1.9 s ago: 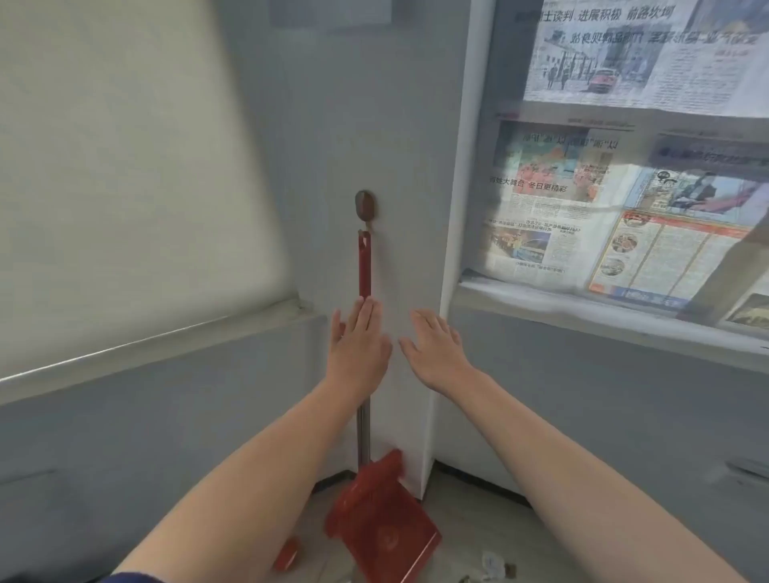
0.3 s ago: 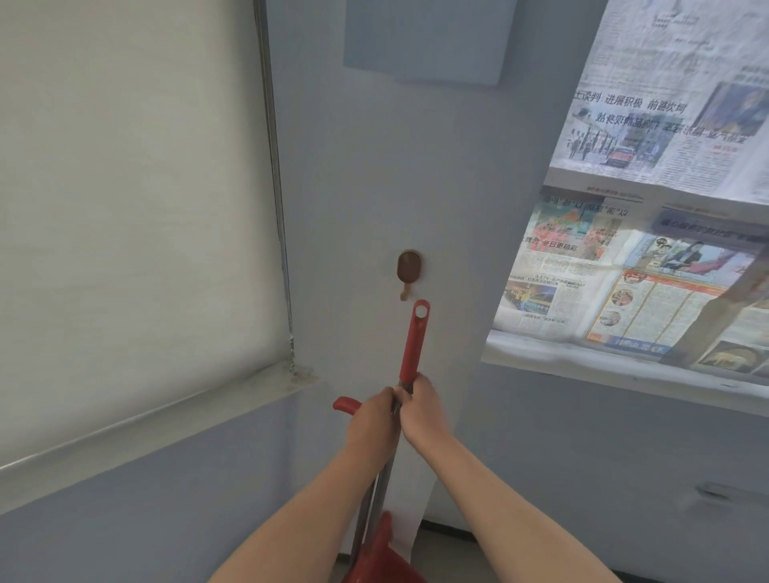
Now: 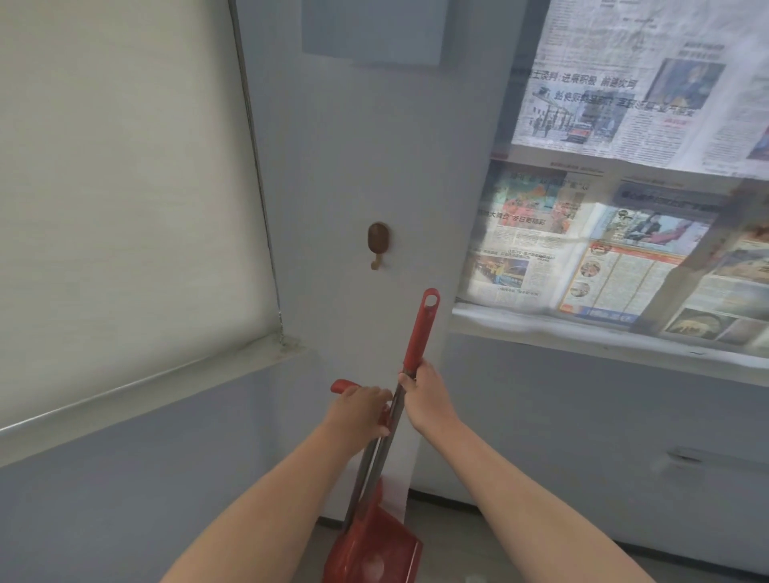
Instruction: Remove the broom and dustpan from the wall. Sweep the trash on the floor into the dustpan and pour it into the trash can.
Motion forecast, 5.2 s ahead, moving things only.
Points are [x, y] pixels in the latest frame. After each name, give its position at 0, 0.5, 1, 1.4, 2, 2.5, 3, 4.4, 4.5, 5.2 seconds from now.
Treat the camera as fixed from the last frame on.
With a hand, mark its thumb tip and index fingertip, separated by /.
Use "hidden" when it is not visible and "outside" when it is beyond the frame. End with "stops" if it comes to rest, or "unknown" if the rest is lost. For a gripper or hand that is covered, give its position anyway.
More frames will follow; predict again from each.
red broom with metal shaft: [387, 439] outside outside outside hidden hidden hidden outside outside outside
red long-handled dustpan: [375, 554] outside outside outside hidden hidden hidden outside outside outside
left hand: [385, 421]/[387, 405] [454, 535]/[436, 538] outside outside unknown
right hand: [402, 374]/[399, 371] [448, 462]/[452, 472] outside outside unknown

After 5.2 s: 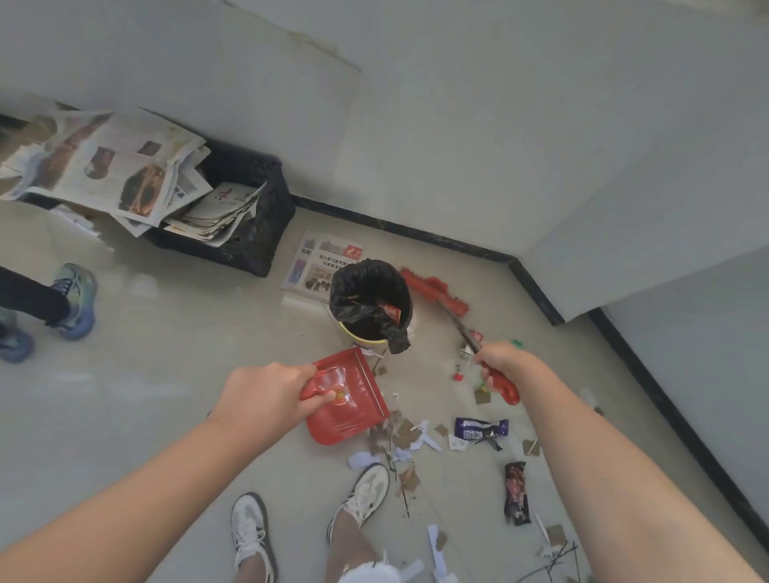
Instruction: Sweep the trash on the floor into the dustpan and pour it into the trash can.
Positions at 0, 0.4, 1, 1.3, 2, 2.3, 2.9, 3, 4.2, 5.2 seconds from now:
red broom with metal shaft: [457, 322] [434, 441] outside [307, 545] [316, 565] outside [299, 488] [300, 491] outside [676, 514]
red long-handled dustpan: [345, 398] [291, 459] [112, 562] outside [110, 565] outside [135, 529] [139, 528] outside [547, 480]
round red plastic lid: [435, 286] [423, 376] [303, 508] [274, 544] [344, 466] [351, 517] [372, 494] stops
left hand: [338, 386]/[304, 377] [293, 426]/[262, 422] [120, 489]/[104, 477] [118, 510]/[76, 513] [93, 522]/[76, 497] [97, 529]/[48, 524] [101, 512]/[84, 487] [110, 503]/[96, 478] outside/[224, 555] [529, 469]/[494, 445]
right hand: [485, 370]/[478, 372] [456, 508]/[452, 518] outside outside outside outside [313, 576]/[314, 544] [317, 569]/[319, 540] outside [673, 546]/[670, 548]

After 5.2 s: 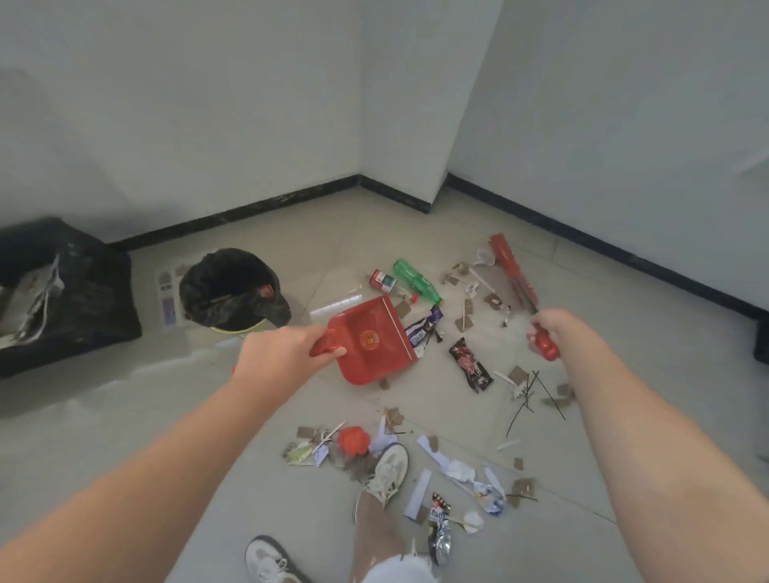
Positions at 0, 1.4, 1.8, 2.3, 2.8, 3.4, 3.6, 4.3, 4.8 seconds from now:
red broom with metal shaft: [524, 298] [393, 427] [405, 494] [502, 427] [580, 357] [534, 392] [495, 438] [464, 520] [644, 508]
red long-handled dustpan: [370, 341] [181, 429] [180, 452] [289, 459] [443, 373] [426, 380] [391, 408] [241, 469] [517, 436]
green plastic bottle: [416, 281] [380, 356] [365, 418] [378, 415] stops
clear bottle with red label: [390, 285] [338, 327] [329, 314] stops
purple snack wrapper: [423, 328] [390, 392] [368, 433] stops
black and red snack wrapper: [470, 364] [470, 364] [470, 364] [470, 364] [470, 364] [470, 364] [475, 396] [423, 454] [423, 454]
left hand: [343, 343]/[315, 344] [181, 403]/[154, 405] [177, 420]/[155, 417] [274, 411]/[243, 400] [406, 352]/[378, 339] [382, 346]/[343, 360] [361, 363]/[313, 379] [276, 396]/[218, 391] [523, 378]/[471, 370]
right hand: [533, 324]/[531, 327] [422, 507]/[417, 484] outside/[438, 552] [555, 520]/[542, 470] [598, 416]/[582, 401] [558, 458]/[548, 434] [507, 526]/[512, 505] outside/[465, 581] [655, 571]/[669, 537]

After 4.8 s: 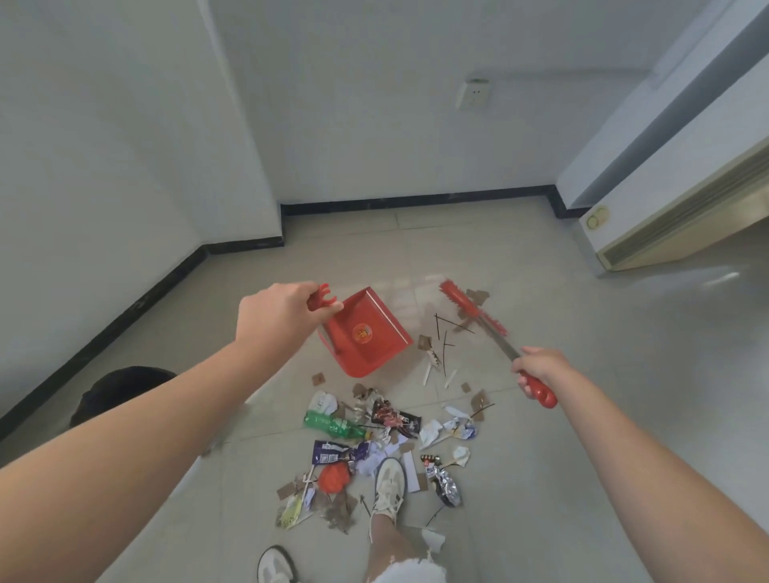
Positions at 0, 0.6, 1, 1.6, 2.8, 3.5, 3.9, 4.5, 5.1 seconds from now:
red broom with metal shaft: [499, 339] [515, 288] [499, 314] [390, 460] [583, 386] [524, 464] [410, 504] [401, 559] outside
red long-handled dustpan: [364, 333] [404, 291] [378, 301] [258, 370] [473, 368] [454, 383] [378, 369] [296, 386] outside
silver foil wrapper: [443, 482] [443, 482] [443, 482] [443, 482] [443, 482] [443, 482] [436, 508] [413, 523] [413, 523]
left hand: [346, 296]/[311, 311] [362, 264]/[334, 276] [337, 272]/[308, 287] [217, 301]/[176, 322] [445, 325]/[410, 329] [432, 342]/[401, 348] [360, 331]/[336, 324] [304, 335]/[284, 321] outside/[525, 553]
right hand: [520, 369]/[522, 346] [533, 310]/[530, 306] [518, 349]/[513, 350] [410, 531]/[409, 514] [592, 422]/[589, 428] [537, 518]/[532, 524] [395, 570]/[391, 577] outside outside

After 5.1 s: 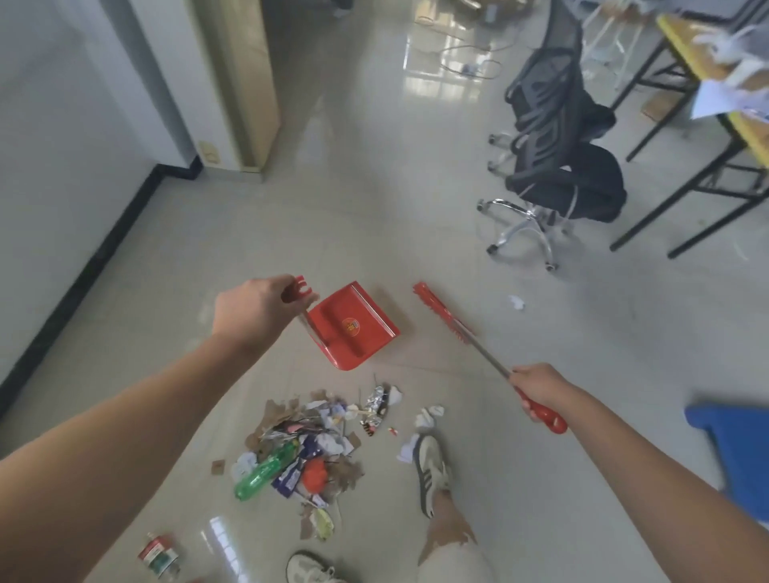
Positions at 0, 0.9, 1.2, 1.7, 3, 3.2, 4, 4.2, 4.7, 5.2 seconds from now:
red broom with metal shaft: [481, 349] [572, 283] [544, 316] [454, 396] [382, 462] [374, 472] [402, 461] [402, 469] [387, 463] [400, 461]
red long-handled dustpan: [351, 326] [512, 234] [452, 254] [325, 316] [263, 367] [252, 381] [260, 368] [270, 368] [264, 377] [278, 372]
silver foil wrapper: [376, 408] [376, 408] [376, 408] [376, 408] [346, 445] [336, 449] [347, 452] stops
left hand: [319, 294]/[287, 302] [473, 227]/[451, 236] [417, 233]/[393, 245] [289, 291]/[263, 305] [227, 329]/[205, 349] [217, 340]/[193, 361] [218, 330]/[192, 350] [229, 327]/[205, 347] [228, 333]/[201, 351] [240, 328]/[213, 346]
right hand: [517, 383]/[511, 387] [588, 299]/[589, 298] [563, 337]/[569, 347] [488, 421]/[493, 419] [423, 480]/[433, 485] [414, 495]/[425, 501] [444, 485]/[455, 493] [444, 502]/[452, 510] [431, 504]/[437, 508] [446, 494]/[456, 501]

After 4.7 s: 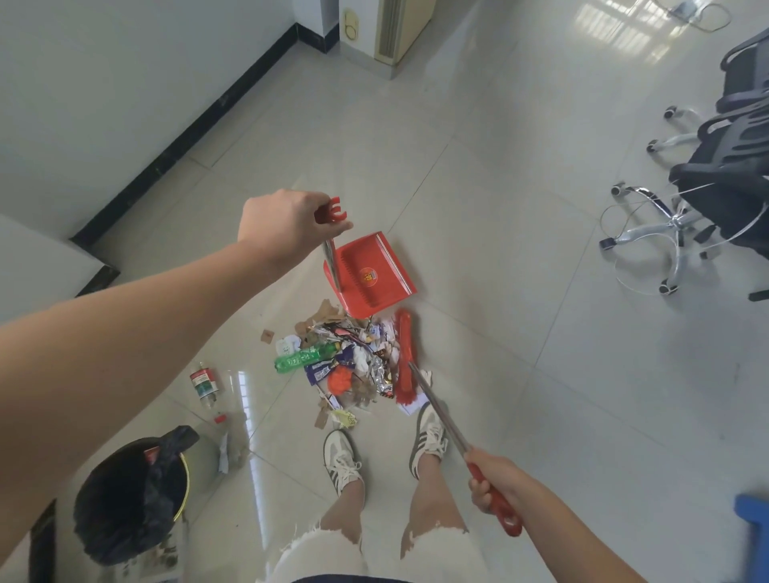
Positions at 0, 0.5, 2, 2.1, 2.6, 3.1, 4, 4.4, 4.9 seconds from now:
red broom with metal shaft: [437, 408] [456, 414] [484, 414] [485, 415] [518, 374] [576, 401] [388, 427] [342, 380] [333, 310]
red long-handled dustpan: [368, 276] [385, 278] [436, 237] [438, 241] [442, 253] [481, 286] [231, 283] [156, 302] [129, 292]
silver foil wrapper: [382, 375] [382, 375] [382, 375] [382, 375] [382, 375] [382, 375] [382, 375] [345, 358] [312, 356]
left hand: [351, 217]/[318, 226] [367, 217]/[333, 224] [391, 184]/[353, 200] [395, 176]/[354, 193] [419, 188]/[381, 202] [436, 229]/[392, 246] [183, 222]/[154, 227] [102, 232]/[72, 241] [57, 262]/[45, 289]
right hand: [467, 465]/[473, 471] [491, 465]/[502, 477] [528, 454]/[536, 463] [527, 455]/[535, 462] [570, 419]/[564, 414] [610, 435]/[613, 443] [381, 431]/[380, 433] [363, 397]/[361, 399] [363, 358]/[357, 357]

